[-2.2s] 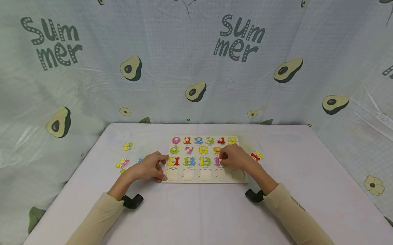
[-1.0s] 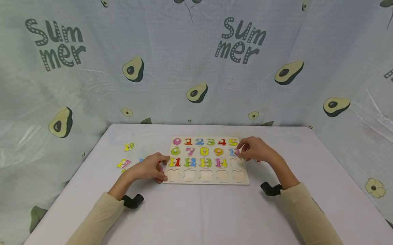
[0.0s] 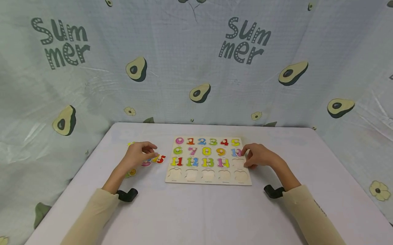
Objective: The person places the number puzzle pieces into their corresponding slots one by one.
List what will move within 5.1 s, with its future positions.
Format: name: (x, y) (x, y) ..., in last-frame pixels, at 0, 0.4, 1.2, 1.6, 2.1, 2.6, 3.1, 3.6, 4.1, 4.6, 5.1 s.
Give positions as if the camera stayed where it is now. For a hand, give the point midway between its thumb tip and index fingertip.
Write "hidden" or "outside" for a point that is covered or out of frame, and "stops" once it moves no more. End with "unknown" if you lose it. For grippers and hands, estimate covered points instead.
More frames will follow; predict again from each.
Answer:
yellow and red number 15 puzzle piece: (158, 159) (160, 159) (160, 158) (164, 154) (188, 157) (208, 154) (230, 154) (240, 160) stops
left hand: (154, 152) (157, 158) (158, 157) (162, 154) (185, 157) (206, 156) (227, 156) (238, 161) stops

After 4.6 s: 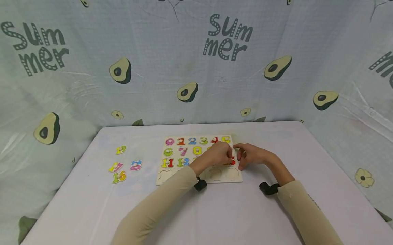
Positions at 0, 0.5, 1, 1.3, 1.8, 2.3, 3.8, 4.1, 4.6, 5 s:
green and orange number 16 puzzle piece: (120, 177) (120, 177) (120, 177) (120, 177) (120, 177) (120, 177) (118, 177) (118, 175) (134, 167) (155, 165)
left hand: (229, 162) (228, 161) (211, 158) (189, 157) (145, 160) (116, 172) (118, 178) (117, 175) (132, 167) (153, 167)

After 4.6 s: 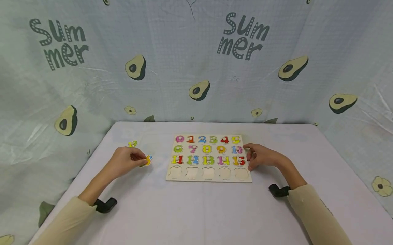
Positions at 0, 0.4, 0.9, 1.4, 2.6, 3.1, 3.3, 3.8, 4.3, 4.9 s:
green and orange number 16 puzzle piece: (146, 162) (166, 161) (176, 166) (176, 170) stops
left hand: (144, 162) (164, 162) (174, 166) (174, 170) (175, 173) (175, 172) (174, 170) (159, 155) (142, 147) (127, 152)

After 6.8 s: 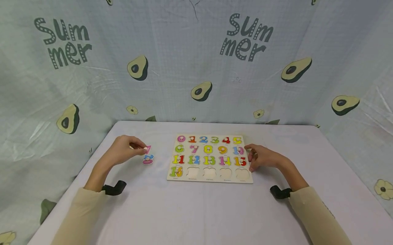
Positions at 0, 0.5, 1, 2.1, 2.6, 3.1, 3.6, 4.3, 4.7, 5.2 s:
yellow and pink number 17 puzzle piece: (145, 150) (169, 155) (187, 163) (194, 172) stops
left hand: (143, 151) (167, 156) (186, 165) (193, 172) (193, 172) (184, 161) (166, 144) (147, 141) (150, 145) (168, 154)
right hand: (244, 158) (244, 158) (244, 159) (244, 158) (244, 158) (244, 158) (243, 158) (243, 158) (250, 152) (264, 149)

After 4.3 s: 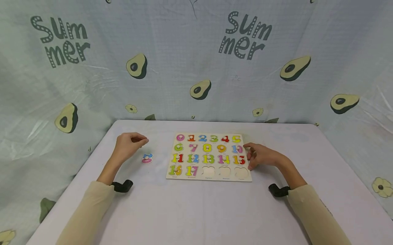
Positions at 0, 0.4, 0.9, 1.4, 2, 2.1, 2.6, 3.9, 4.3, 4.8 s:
red and yellow number 18 puzzle piece: hidden hidden (261, 154) (261, 155) (261, 155) (261, 154) (260, 150) (219, 161) (209, 168) (207, 170)
left hand: (145, 140) (149, 144) (167, 153) (171, 160) stops
right hand: (242, 157) (249, 151) (263, 148) (258, 154) (258, 154) (258, 154) (257, 150) (216, 162) (207, 168) (204, 171)

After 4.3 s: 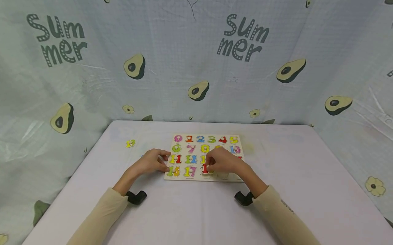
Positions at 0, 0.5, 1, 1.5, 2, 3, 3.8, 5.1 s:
left hand: (168, 162) (168, 162) (168, 162) (168, 162) (168, 162) (168, 163) (152, 143) (130, 143)
right hand: (205, 169) (202, 172) (203, 172) (203, 173) (203, 173) (219, 156) (239, 147) (237, 149)

